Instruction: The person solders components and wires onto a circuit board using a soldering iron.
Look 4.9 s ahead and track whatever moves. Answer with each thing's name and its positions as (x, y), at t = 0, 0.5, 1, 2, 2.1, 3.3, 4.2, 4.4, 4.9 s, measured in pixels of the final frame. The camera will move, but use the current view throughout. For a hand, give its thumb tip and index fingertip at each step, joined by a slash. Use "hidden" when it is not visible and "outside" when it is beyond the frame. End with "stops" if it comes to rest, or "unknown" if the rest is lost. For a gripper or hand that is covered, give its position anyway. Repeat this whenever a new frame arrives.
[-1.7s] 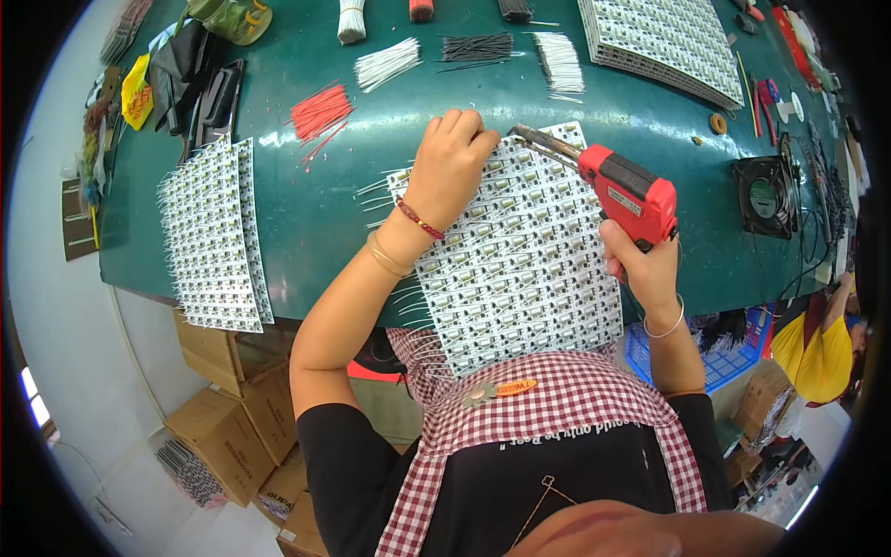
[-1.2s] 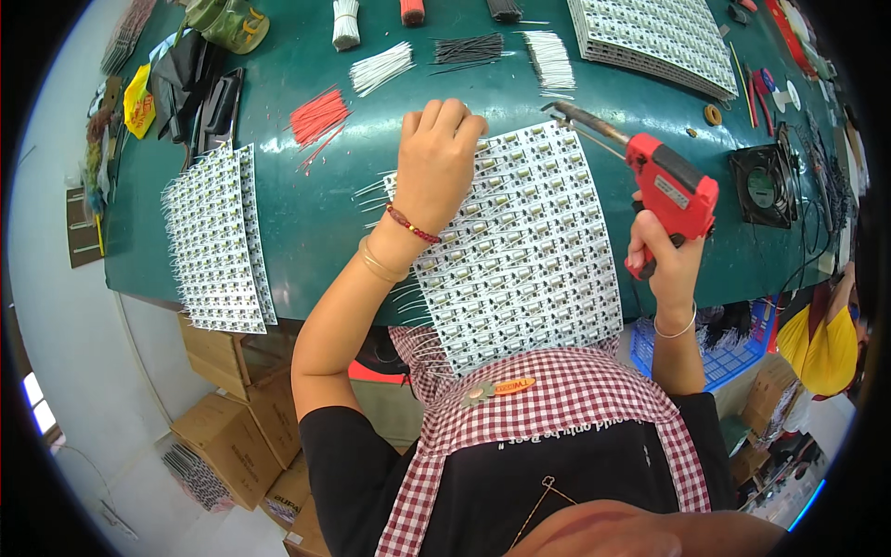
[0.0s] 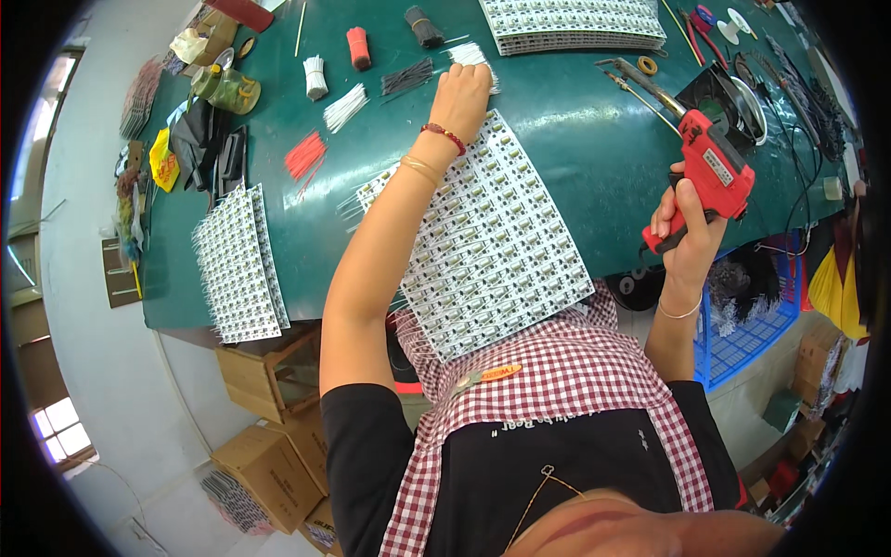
red soldering gun: (711, 157) (701, 159) (623, 148) (619, 193) (618, 193) (611, 274) (644, 322) (639, 326) (634, 331)
small bunch of white wires: (473, 64) (509, 102) (574, 201) (571, 246) (571, 247) (535, 299) (534, 293) stops
left hand: (484, 90)/(484, 87) (503, 103)/(507, 105) (564, 205)/(572, 212) (562, 252)/(569, 248) (562, 253)/(569, 249) (526, 301)/(527, 299) (519, 308)/(530, 290) stops
right hand: (682, 180)/(677, 164) (677, 182)/(669, 166) (587, 190)/(590, 164) (581, 238)/(587, 206) (581, 239)/(587, 207) (572, 305)/(577, 274) (619, 347)/(620, 329) (613, 349)/(617, 340) (612, 349)/(616, 336)

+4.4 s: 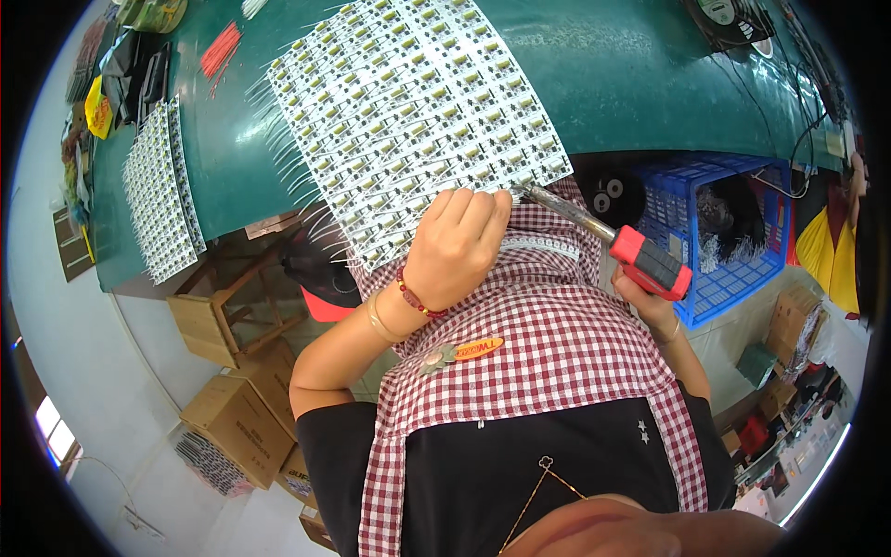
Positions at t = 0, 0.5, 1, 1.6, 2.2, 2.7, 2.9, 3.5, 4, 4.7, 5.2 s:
red soldering gun: (645, 259) (640, 264) (639, 268) (654, 251) (645, 175) (604, 185) (599, 181) (587, 180) (578, 186) (574, 175) (584, 170)
small bunch of white wires: (511, 196) (510, 197) (511, 200) (511, 192) (532, 211) (544, 203) (541, 199) (535, 199) (529, 201) (529, 196) (528, 188)
left hand: (489, 217)/(504, 192) (485, 217)/(505, 192) (487, 222)/(506, 197) (488, 217)/(502, 192) (501, 216)/(520, 203) (534, 210)/(539, 199) (528, 204)/(533, 193) (520, 208)/(524, 197) (514, 210)/(520, 197) (516, 204)/(517, 191) (513, 200)/(516, 190)
right hand: (612, 285)/(617, 274) (610, 285)/(617, 268) (610, 285)/(615, 266) (616, 278)/(620, 262) (591, 218)/(590, 170) (547, 213)/(558, 200) (545, 212)/(555, 196) (542, 208)/(550, 190) (539, 208)/(547, 184) (537, 202)/(546, 173) (535, 201)/(542, 179)

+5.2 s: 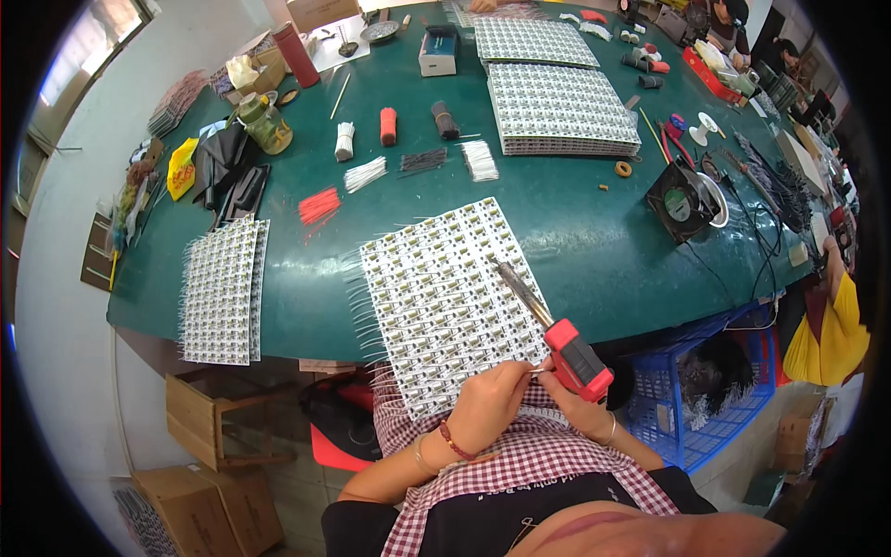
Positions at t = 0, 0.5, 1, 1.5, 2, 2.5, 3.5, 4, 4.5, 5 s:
red soldering gun: (575, 356) (594, 340) (622, 318) (585, 329) (585, 339) (597, 338) (636, 328) (640, 312) (642, 309) (639, 331)
small bunch of white wires: (536, 370) (541, 374) (541, 344) (529, 358) (532, 360) (537, 348) (526, 416) (523, 405) stops
left hand: (526, 377)/(528, 370) (529, 378)/(532, 371) (536, 353)/(538, 351) (527, 341)/(540, 341) (527, 345)/(541, 346) (536, 347)/(548, 348) (526, 420)/(530, 426) (523, 413)/(532, 418) stops
right hand: (539, 380)/(545, 364) (557, 377)/(560, 352) (579, 352)/(586, 316) (536, 367)/(545, 344) (544, 362)/(555, 334) (548, 363)/(555, 348) (612, 346)/(609, 325) (618, 335)/(610, 314) (619, 326)/(612, 306) (608, 356)/(607, 327)

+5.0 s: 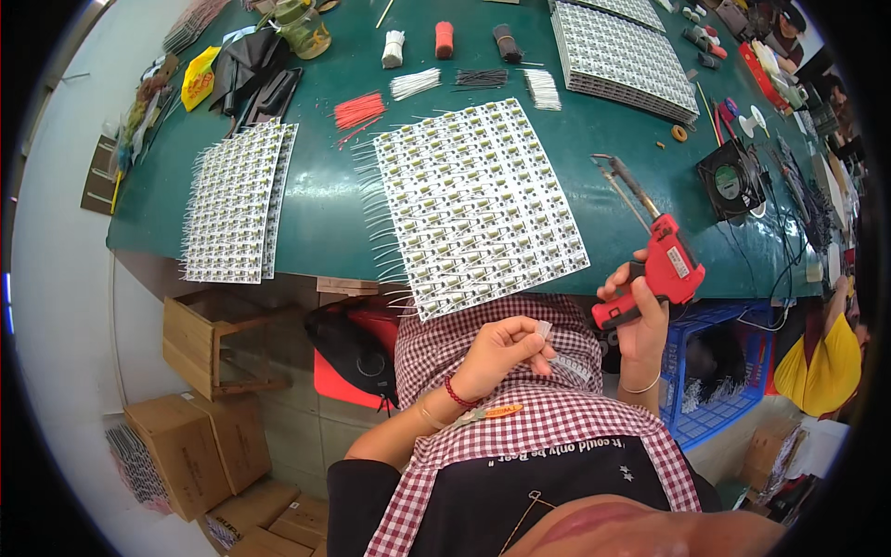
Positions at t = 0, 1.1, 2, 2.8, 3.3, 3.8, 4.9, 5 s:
red soldering gun: (671, 258) (616, 294) (626, 273) (620, 277) (611, 283) (595, 285) (655, 275) (664, 274)
small bunch of white wires: (543, 331) (567, 317) (576, 296) (573, 295) (565, 301) (555, 299) (530, 281) (516, 274)
left hand: (540, 336)/(547, 338) (556, 318)/(558, 317) (561, 295)/(567, 289) (561, 297)/(564, 293) (553, 302)/(555, 297) (547, 302)/(546, 300) (513, 284)/(521, 277) (502, 272)/(506, 263)
right hand: (638, 279)/(637, 251) (568, 321)/(574, 305) (576, 306)/(590, 270) (572, 304)/(575, 289) (564, 306)/(573, 296) (562, 303)/(573, 284) (616, 298)/(618, 265) (625, 295)/(627, 264)

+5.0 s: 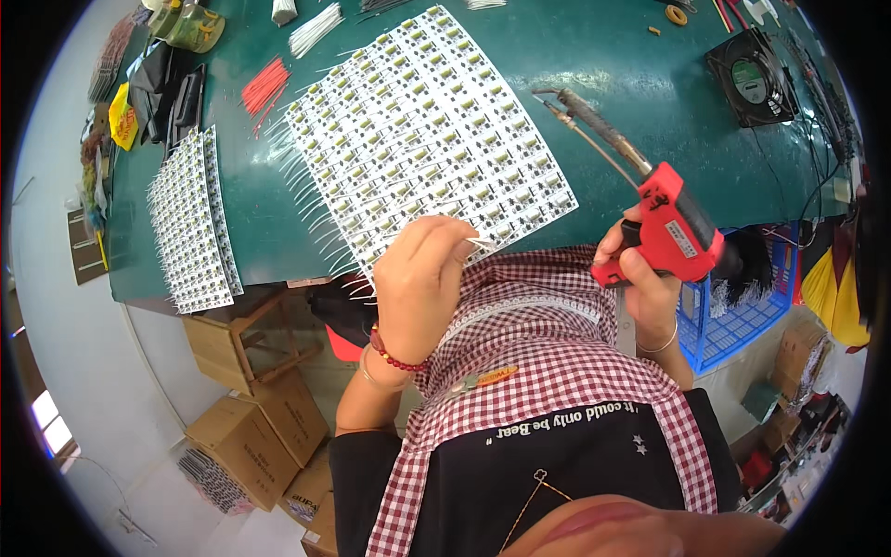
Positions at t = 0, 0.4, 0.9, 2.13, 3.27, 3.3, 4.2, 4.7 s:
red soldering gun: (675, 223) (663, 262) (648, 298) (656, 286) (775, 195) (773, 196) (711, 158) (706, 149)
small bunch of white wires: (482, 242) (508, 241) (509, 226) hidden (482, 220) (483, 219) hidden hidden
left hand: (465, 242)/(466, 233) (479, 252)/(502, 231) (489, 242)/(505, 223) (477, 238)/(490, 217) (458, 228)/(477, 218) (461, 225)/(480, 216) (447, 213)/(454, 207) (450, 214)/(459, 201)
right hand: (625, 252)/(627, 205) (635, 292)/(620, 251) (612, 327)/(615, 314) (622, 314)/(617, 295) (780, 224)/(760, 159) (777, 223)/(756, 160) (716, 188)/(668, 132) (709, 173)/(650, 129)

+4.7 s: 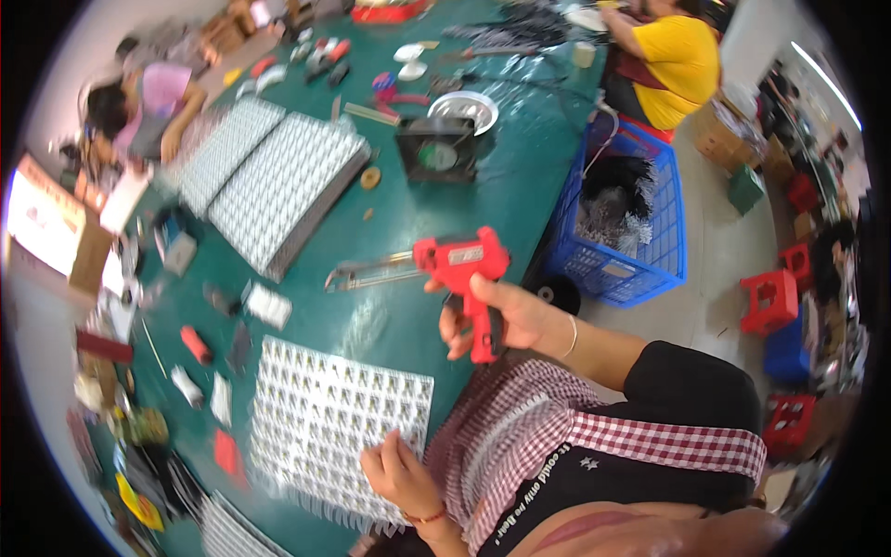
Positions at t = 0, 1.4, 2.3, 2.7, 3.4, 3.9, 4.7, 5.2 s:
red soldering gun: (461, 260) (534, 343) (553, 340) (550, 343) (539, 354) (548, 343) (553, 334) (541, 355)
right hand: (472, 275)/(427, 293) (538, 382)/(527, 376) (552, 384)/(538, 374) (555, 384)/(539, 375) (542, 389)/(533, 380) (554, 385)/(542, 378) (553, 377)/(540, 369) (545, 390)/(535, 380)

